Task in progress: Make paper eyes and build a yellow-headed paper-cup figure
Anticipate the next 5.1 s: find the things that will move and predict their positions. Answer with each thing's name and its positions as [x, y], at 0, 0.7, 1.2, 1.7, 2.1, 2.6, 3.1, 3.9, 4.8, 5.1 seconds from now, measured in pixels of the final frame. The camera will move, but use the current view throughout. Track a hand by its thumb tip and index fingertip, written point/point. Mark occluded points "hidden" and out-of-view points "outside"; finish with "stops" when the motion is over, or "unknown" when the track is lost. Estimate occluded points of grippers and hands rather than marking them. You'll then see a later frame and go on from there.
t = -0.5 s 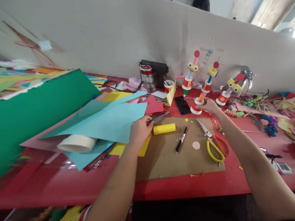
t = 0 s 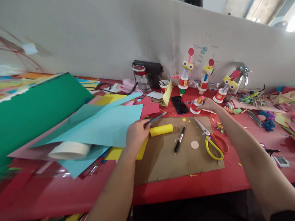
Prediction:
small beige paper circle: [195, 145] [195, 145] [195, 145] [195, 145] [195, 145] [195, 145] [195, 145] [191, 143] [189, 144] [187, 142]
blue-gray marker: [155, 120] [185, 128] [209, 133] [192, 142] [216, 140] [215, 138] [209, 142] [202, 144] [198, 140] [198, 139]
left hand: [148, 124]/[151, 121] [173, 130]/[172, 127] [197, 141]/[198, 135] [196, 138]/[190, 135] [192, 154]/[189, 163] [181, 148]/[183, 151] [192, 154]/[193, 148] [179, 143]/[180, 140] [187, 146]/[188, 146] [184, 142]/[185, 147]
right hand: [197, 109]/[197, 104] [202, 152]/[201, 137] [204, 136]/[202, 136] [197, 148]/[202, 153] [211, 130]/[210, 143] [203, 133]/[200, 136] [196, 142]/[198, 141] [195, 142]/[195, 143] [187, 142]/[192, 140] [189, 137]/[193, 136]

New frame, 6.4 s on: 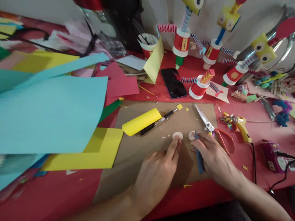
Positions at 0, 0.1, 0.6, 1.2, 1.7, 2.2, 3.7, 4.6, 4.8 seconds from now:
yellow paper tube: [142, 122] [142, 122] [142, 122] [142, 122] [142, 122] [154, 114] [176, 121] [180, 134] [180, 134]
blue-gray marker: [199, 155] [198, 156] [204, 150] [199, 155] [202, 153] [208, 141] [196, 136] stops
left hand: [161, 156]/[179, 141] [162, 156]/[179, 140] [163, 154]/[180, 140] [167, 154]/[179, 141] [157, 135]/[163, 126] [154, 121]/[148, 110] [172, 127]/[173, 115] [179, 139]/[182, 127] [181, 139]/[181, 127]
right hand: [197, 146]/[190, 148] [197, 149]/[189, 150] [199, 149]/[188, 142] [196, 151]/[188, 149] [197, 148]/[191, 143] [201, 137]/[199, 133] [195, 135]/[189, 133] [194, 134]/[190, 135] [195, 133]/[189, 134]

